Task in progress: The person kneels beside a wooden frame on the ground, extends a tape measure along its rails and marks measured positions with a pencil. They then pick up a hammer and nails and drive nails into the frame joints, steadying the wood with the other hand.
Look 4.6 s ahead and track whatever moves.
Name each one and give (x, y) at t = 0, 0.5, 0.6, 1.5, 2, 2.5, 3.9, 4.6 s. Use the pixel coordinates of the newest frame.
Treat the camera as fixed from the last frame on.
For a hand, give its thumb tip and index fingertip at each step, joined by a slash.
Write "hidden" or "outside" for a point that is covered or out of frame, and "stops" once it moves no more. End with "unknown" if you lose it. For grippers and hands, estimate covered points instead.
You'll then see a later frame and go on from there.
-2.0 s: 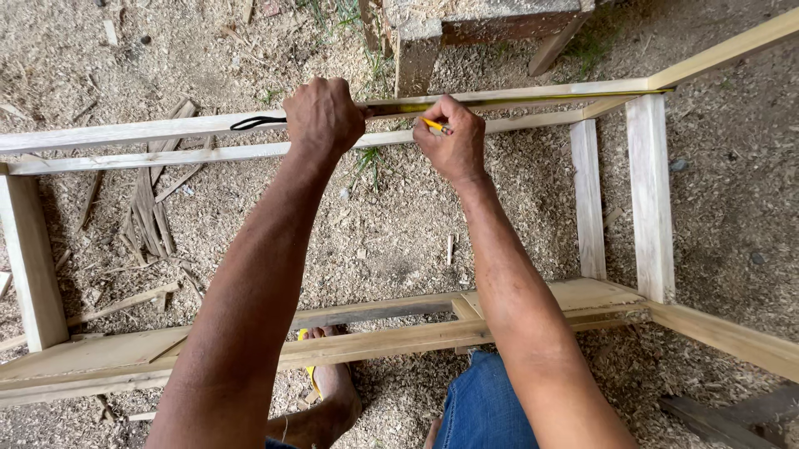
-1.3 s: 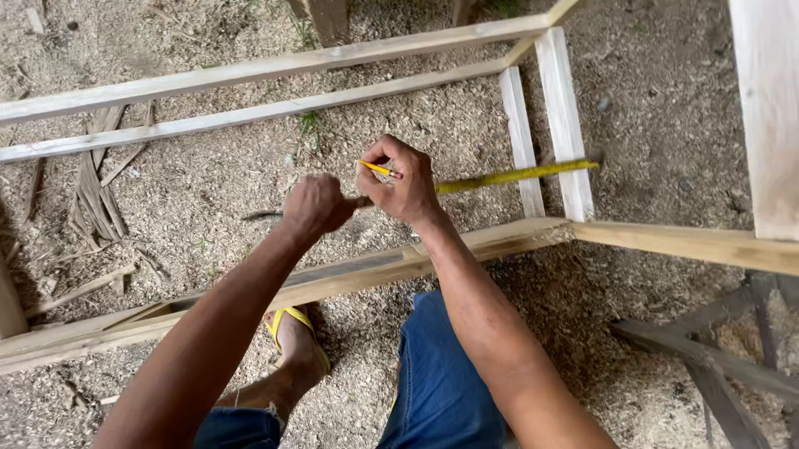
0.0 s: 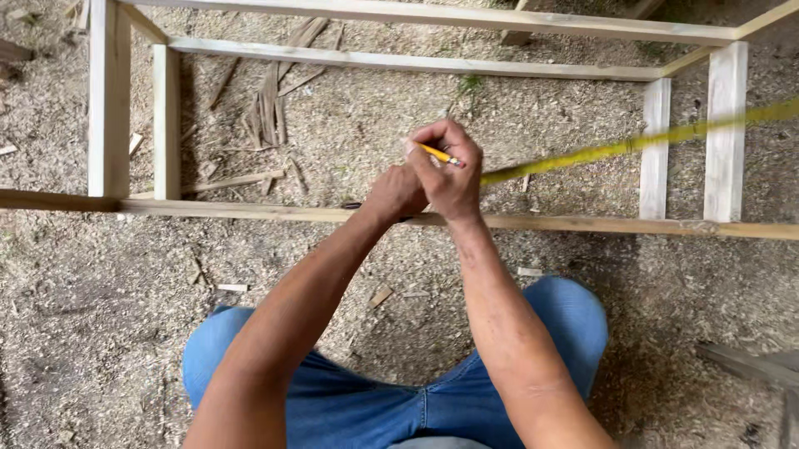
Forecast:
black and orange tape measure with yellow blade: (407, 207) (382, 234) (361, 227) (412, 220) (448, 223) (439, 227) (436, 227) (389, 172)
short yellow pencil: (438, 155) (349, 152) (325, 162) (346, 181) (360, 194) (357, 202) (355, 205) (377, 126)
left hand: (427, 188)/(419, 186) (349, 203)/(366, 209) (325, 209)/(343, 207) (372, 186)/(400, 177) (414, 195)/(444, 195) (423, 200)/(457, 206) (419, 196)/(458, 204) (353, 151)/(392, 149)
right hand: (411, 147)/(418, 146) (321, 144)/(330, 143) (297, 154)/(306, 153) (329, 187)/(334, 176) (346, 201)/(346, 192) (347, 209)/(350, 203) (343, 211)/(347, 205) (357, 126)/(356, 119)

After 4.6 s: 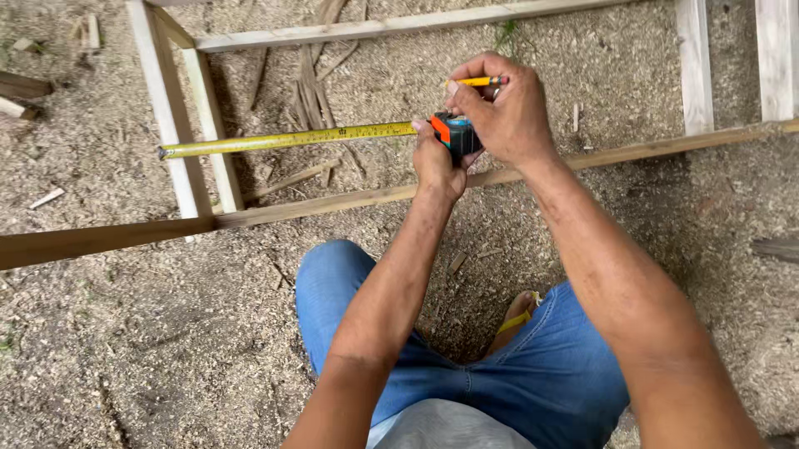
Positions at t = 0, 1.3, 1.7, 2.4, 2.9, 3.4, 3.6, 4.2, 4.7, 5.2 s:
black and orange tape measure with yellow blade: (456, 135) (438, 12) (440, 15) (440, 18) (437, 19) (432, 45) (427, 71) (452, 128) (431, 125) (451, 132)
short yellow pencil: (477, 82) outside outside outside outside outside outside (450, 80) (495, 47) (571, 115)
left hand: (416, 120)/(454, 110) outside outside outside outside (382, 22)/(415, 27) (374, 45)/(404, 49) (426, 84)/(445, 100) (448, 91)/(435, 115) (485, 125)/(454, 130)
right hand: (454, 87)/(452, 79) outside outside outside outside outside outside/(431, 3) (434, 85)/(447, 94) (472, 49)/(477, 65) (553, 123)/(566, 135)

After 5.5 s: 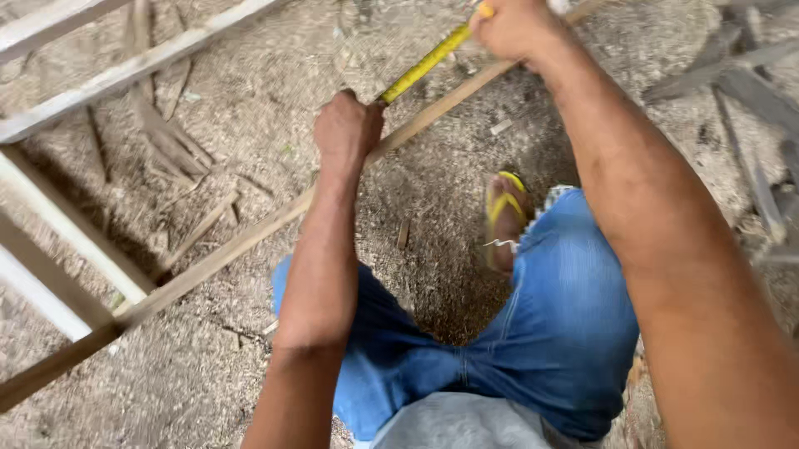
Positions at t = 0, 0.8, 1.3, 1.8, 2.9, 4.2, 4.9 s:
black and orange tape measure with yellow blade: (357, 122) (409, 82) (456, 84) (471, 92) (441, 110) (442, 107) (437, 122)
short yellow pencil: (484, 11) (475, 5) (499, 39) (503, 46) hidden hidden (502, 52)
left hand: (380, 95)/(360, 115) (429, 61)/(396, 78) (463, 74)/(446, 89) (473, 90)/(460, 101) (464, 110)/(435, 129) (454, 110)/(443, 120) (447, 112)/(442, 122)
right hand: (463, 27)/(468, 30) (471, 13)/(476, 16) (505, 43)/(505, 43) (506, 49)/(509, 50) (500, 51)/(502, 55) (499, 49)/(500, 55) (503, 56)/(499, 59)

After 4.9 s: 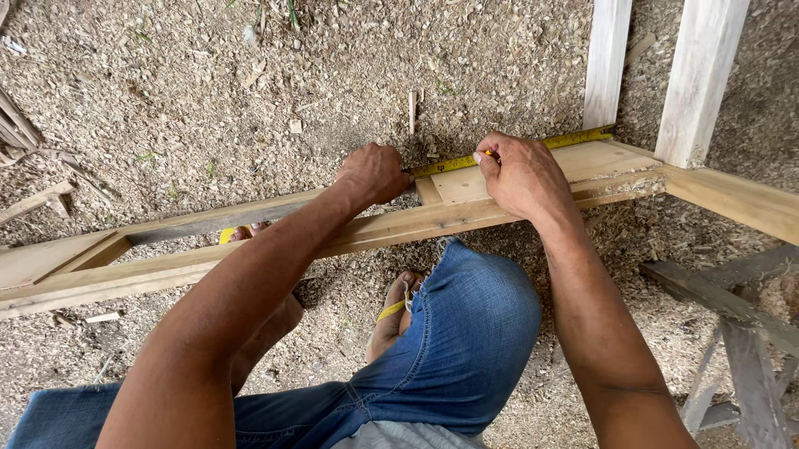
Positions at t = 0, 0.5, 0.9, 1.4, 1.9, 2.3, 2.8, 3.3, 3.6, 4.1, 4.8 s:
black and orange tape measure with yellow blade: (382, 182) (374, 148) (337, 26) outside outside outside outside outside outside outside (319, 83)
short yellow pencil: (487, 153) (490, 142) outside outside outside outside outside outside outside outside (417, 73)
left hand: (401, 174)/(387, 184) (401, 143)/(381, 151) (383, 9)/(350, 36) outside outside outside outside outside outside outside (370, 72)/(350, 78)
right hand: (483, 162)/(481, 158) (479, 147)/(478, 139) (457, 10)/(453, 2) outside outside outside outside outside outside outside (405, 82)/(414, 90)

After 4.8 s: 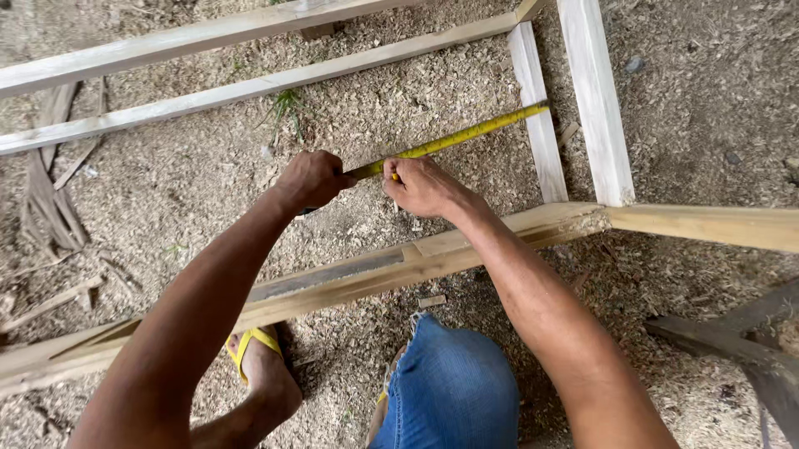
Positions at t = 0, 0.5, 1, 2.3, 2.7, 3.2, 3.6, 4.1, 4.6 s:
black and orange tape measure with yellow blade: (318, 191) (198, 256) (169, 287) (161, 331) (176, 311) (142, 327) (127, 328) (115, 332) (114, 334)
short yellow pencil: (395, 176) (382, 187) (400, 214) (423, 233) (423, 230) (417, 234) (239, 267) (232, 281) (207, 287)
left hand: (358, 179)/(343, 185) (253, 250)/(235, 253) (218, 281)/(203, 281) (203, 312)/(197, 311) (203, 301)/(192, 301) (169, 320)/(155, 318) (170, 320)/(150, 317) (158, 321)/(149, 326) (154, 323)/(147, 321)
right hand: (386, 183)/(394, 188) (376, 203)/(385, 198) (400, 236)/(407, 228) (417, 246)/(430, 242) (420, 250)/(420, 242) (406, 252)/(424, 245) (234, 281)/(240, 266) (236, 296)/(245, 292) (204, 294)/(207, 283)

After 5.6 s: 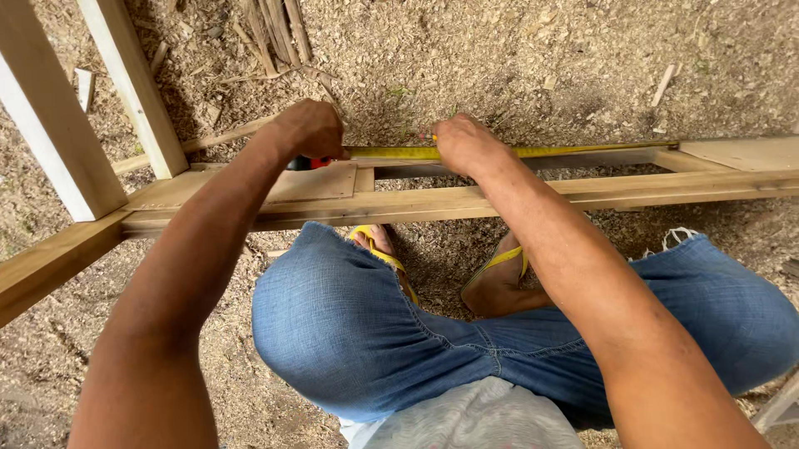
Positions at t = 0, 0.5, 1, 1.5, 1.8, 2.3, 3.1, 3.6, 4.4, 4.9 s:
black and orange tape measure with yellow blade: (308, 158) (296, 167) (302, 166) (324, 164) (336, 165) (334, 168) (319, 172) (334, 167) (342, 161) (342, 161)
left hand: (365, 164)/(333, 159) (357, 164)/(341, 165) (356, 169)/(330, 169) (370, 167)/(340, 164) (362, 157)/(342, 156) (363, 160)/(342, 160) (365, 162)/(342, 165) (378, 169)/(344, 162) (375, 173)/(348, 164) (379, 172)/(353, 163)
right hand: (455, 143)/(434, 133) (449, 143)/(422, 125) (457, 151)/(428, 123) (460, 152)/(437, 127) (463, 154)/(440, 129) (461, 156)/(437, 131) (466, 152)/(431, 129) (463, 157)/(441, 130) stops

